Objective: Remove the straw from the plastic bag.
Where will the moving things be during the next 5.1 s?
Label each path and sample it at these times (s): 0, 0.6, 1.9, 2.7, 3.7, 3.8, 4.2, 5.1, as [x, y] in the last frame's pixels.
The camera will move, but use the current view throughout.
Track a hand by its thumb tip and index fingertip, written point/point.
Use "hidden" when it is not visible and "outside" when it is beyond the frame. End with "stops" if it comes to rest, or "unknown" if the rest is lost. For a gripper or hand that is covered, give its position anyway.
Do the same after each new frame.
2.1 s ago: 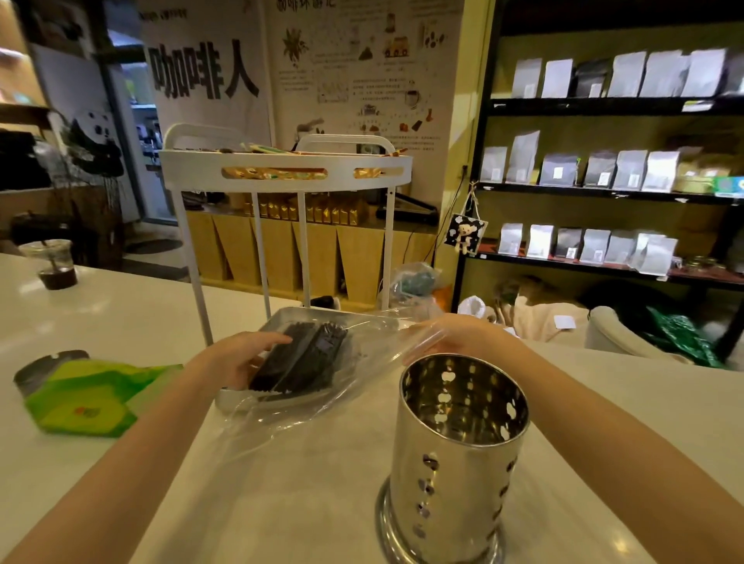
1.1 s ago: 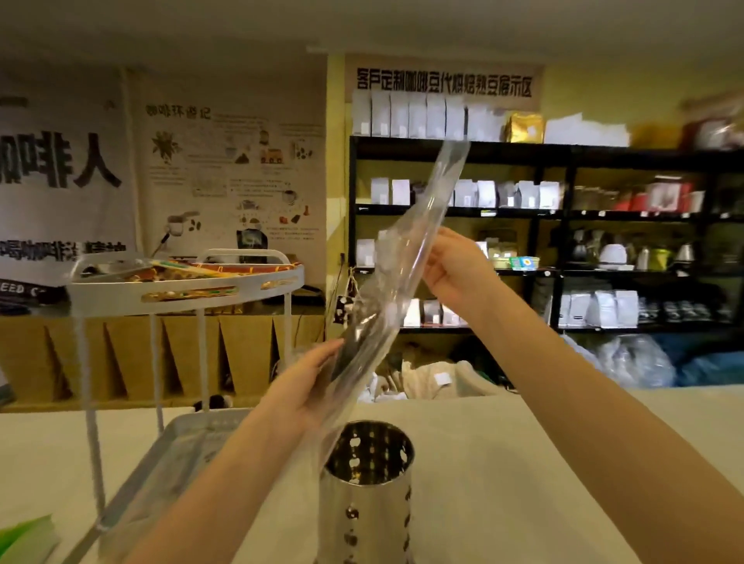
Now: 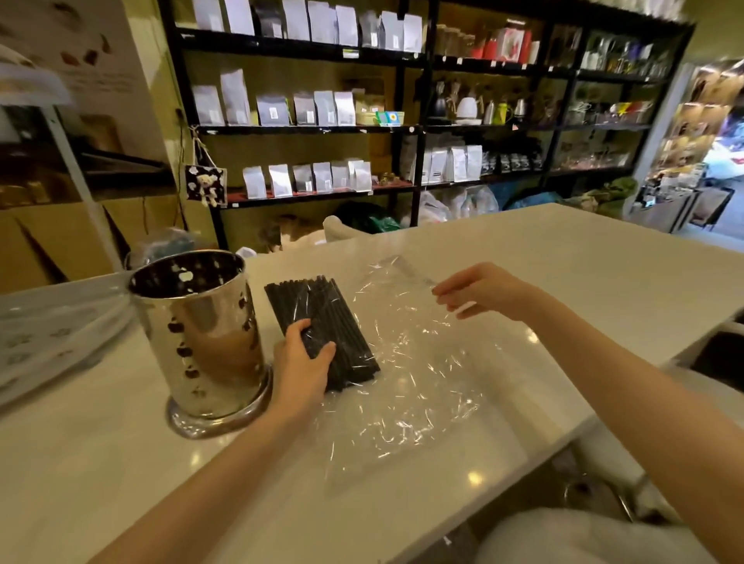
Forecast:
clear plastic bag: [384, 361] [380, 364] [392, 377] [395, 363] [416, 407] [408, 404] [386, 408] [396, 282]
bundle of black straws: [323, 331] [324, 343] [328, 343] [328, 343] [328, 343] [328, 343] [332, 342] [332, 294]
left hand: [330, 340]/[308, 314] [335, 354]/[332, 318] [338, 408]/[376, 379] [460, 418]/[465, 398] [436, 368]/[439, 346] [412, 360]/[416, 335] [335, 361]/[324, 342] [320, 291]/[342, 307]
right hand: [447, 302]/[436, 296] [378, 355]/[370, 339] [392, 451]/[391, 446] [463, 404]/[448, 402] [467, 384]/[462, 394] [451, 355]/[443, 359] [426, 312]/[443, 323] [343, 154]/[345, 166]

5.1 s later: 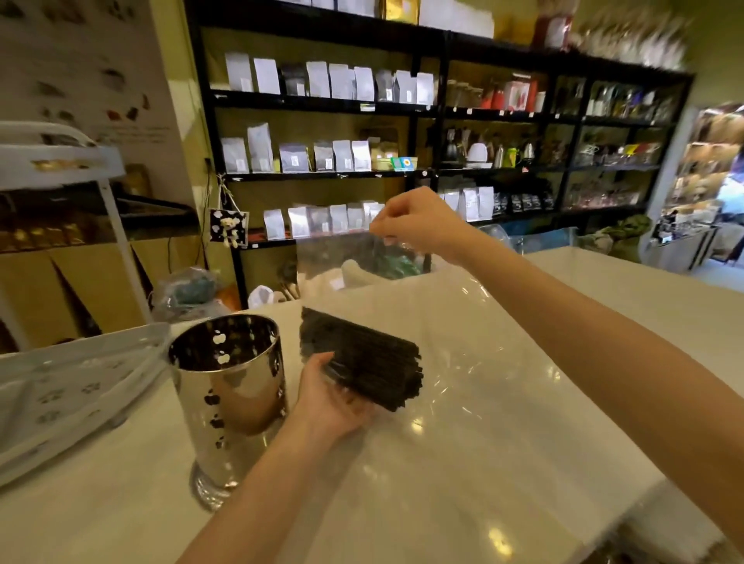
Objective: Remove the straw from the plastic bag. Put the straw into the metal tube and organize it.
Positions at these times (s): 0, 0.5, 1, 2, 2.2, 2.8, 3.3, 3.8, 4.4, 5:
clear plastic bag: [424, 343] [374, 228] [281, 179] [240, 175] [240, 180] [241, 176] [238, 154] [244, 144] [240, 109] [338, 60]
bundle of black straws: [360, 357] [327, 274] [195, 192] [164, 172] [153, 173] [179, 237] [183, 243] [205, 285] [231, 328] [231, 328]
left hand: [347, 351]/[367, 365] [330, 271]/[363, 272] [205, 177]/[228, 185] [192, 195]/[200, 194] [188, 201]/[188, 191] [200, 207]/[189, 182] [201, 191]/[180, 155] [194, 170]/[180, 133] [162, 131]/[162, 110] [231, 153]/[226, 122]
right hand: [373, 221]/[374, 231] [351, 77]/[349, 84] [327, 58]/[323, 68] [321, 100]/[310, 109] [295, 114]/[301, 121] [322, 133]/[325, 137] [335, 130]/[337, 134] [334, 131]/[337, 138] [337, 119]/[338, 122] [430, 79]/[429, 88]

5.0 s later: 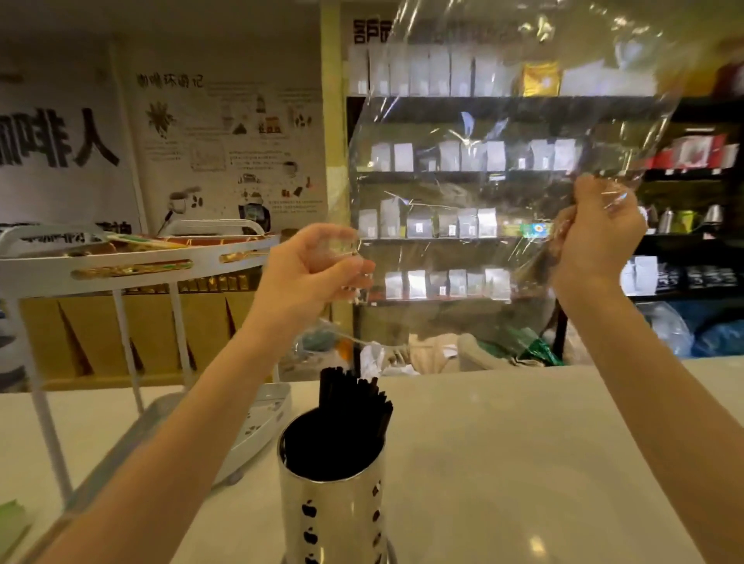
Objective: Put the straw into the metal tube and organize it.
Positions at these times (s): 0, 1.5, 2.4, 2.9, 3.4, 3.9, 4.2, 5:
clear plastic bag: [482, 186] outside outside stops
bundle of black straws: [343, 424] [343, 424] [339, 428] [341, 415] [333, 432] [327, 439] [322, 437] [317, 449]
single black straw: hidden hidden hidden hidden hidden hidden [355, 428] [323, 317]
left hand: [363, 259]/[363, 230] outside [345, 408]/[349, 379] [342, 392]/[352, 361] [338, 455]/[356, 381] [333, 464]/[354, 381] [345, 457]/[358, 379] [246, 331]/[270, 309]
right hand: [587, 173]/[586, 183] [584, 472]/[598, 461] [334, 423]/[329, 390] [334, 403]/[320, 380] [323, 453]/[315, 396] [336, 448]/[329, 419] [363, 391]/[348, 373] [439, 328]/[427, 325]

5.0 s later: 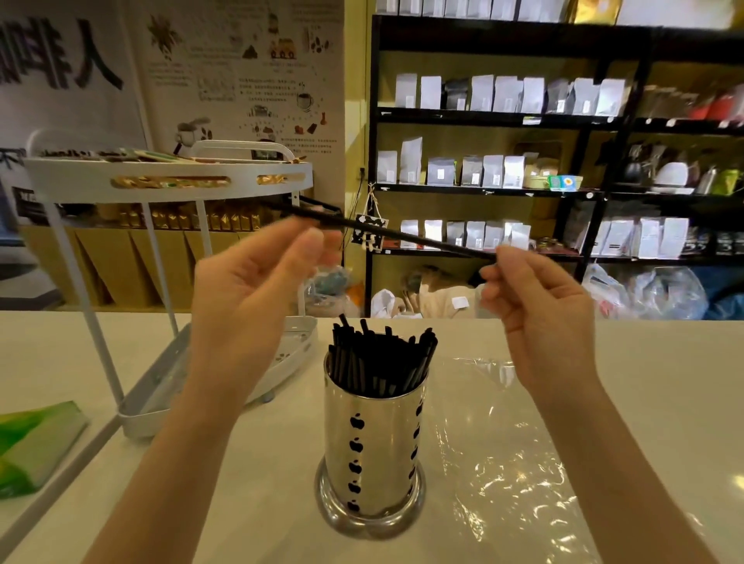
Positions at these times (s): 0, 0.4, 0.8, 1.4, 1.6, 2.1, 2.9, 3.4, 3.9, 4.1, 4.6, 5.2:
single black straw: [389, 234] [338, 245] [357, 301] hidden hidden hidden hidden hidden hidden hidden hidden hidden
single black straw: hidden hidden hidden [414, 353] [456, 277] [408, 232] hidden hidden hidden hidden hidden hidden
single black straw: hidden hidden hidden hidden hidden hidden hidden hidden [469, 236] [438, 217] [363, 267] [384, 306]
left hand: [318, 239]/[339, 219] [309, 185]/[265, 117] [367, 273]/[356, 212] [384, 331]/[397, 301] [423, 351]/[430, 300] [338, 224]/[342, 195] [387, 322]/[404, 300] [395, 330]/[411, 327] [403, 329]/[422, 303] [331, 235]/[342, 212] [349, 188]/[340, 148] [393, 327]/[392, 273]
right hand: [507, 255]/[494, 252] [431, 323]/[426, 313] [414, 377]/[405, 349] [416, 320]/[407, 299] [486, 203]/[490, 173] [520, 249]/[520, 244] [415, 359]/[399, 339] [393, 360]/[381, 338] [575, 121]/[573, 101] [543, 200]/[539, 195] [413, 334]/[404, 333] [402, 326]/[387, 304]

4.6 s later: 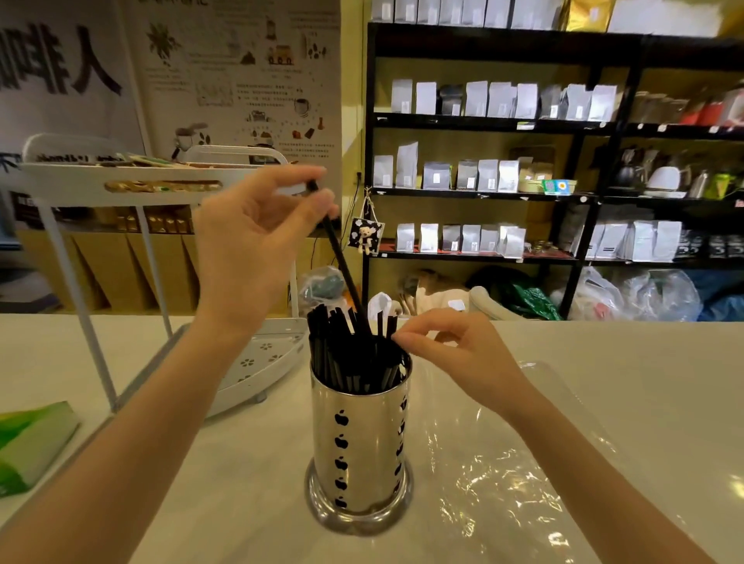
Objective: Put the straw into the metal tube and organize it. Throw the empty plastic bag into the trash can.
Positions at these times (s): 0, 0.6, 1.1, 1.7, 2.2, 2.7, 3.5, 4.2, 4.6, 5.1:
clear plastic bag: [506, 471] [506, 471] [506, 471] [506, 471] [506, 471] [565, 523] [615, 539] outside outside outside
single black straw: [345, 267] [364, 305] hidden hidden hidden hidden hidden hidden hidden hidden
left hand: [330, 192]/[322, 154] [371, 324]/[374, 273] [380, 384]/[374, 327] [403, 380]/[377, 300] [546, 421]/[550, 377] [496, 471]/[461, 421] [493, 433]/[489, 408] [579, 367]/[576, 355] [627, 362]/[549, 270] [600, 403]/[574, 344]
right hand: [397, 333]/[388, 332] [387, 326]/[374, 304] [359, 386]/[346, 334] [359, 381]/[343, 328] [508, 375]/[497, 347] [591, 465]/[639, 465] [680, 473]/[694, 445] outside outside outside

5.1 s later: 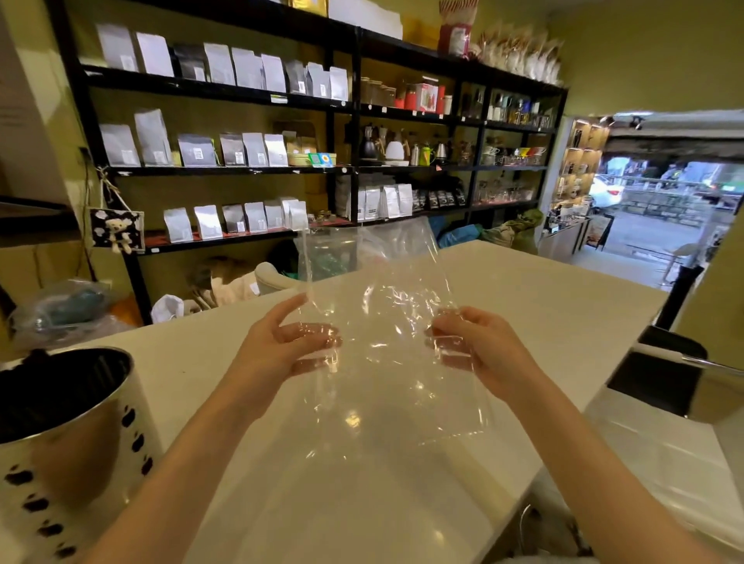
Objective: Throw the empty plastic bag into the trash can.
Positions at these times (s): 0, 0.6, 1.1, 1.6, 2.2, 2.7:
clear plastic bag: [384, 343] [393, 403] outside hidden outside outside
left hand: [330, 335]/[310, 292] [326, 362]/[327, 332] [311, 486]/[313, 493] outside outside outside
right hand: [432, 319]/[431, 317] [438, 358]/[426, 331] [437, 361]/[434, 381] [384, 562]/[335, 550] outside outside

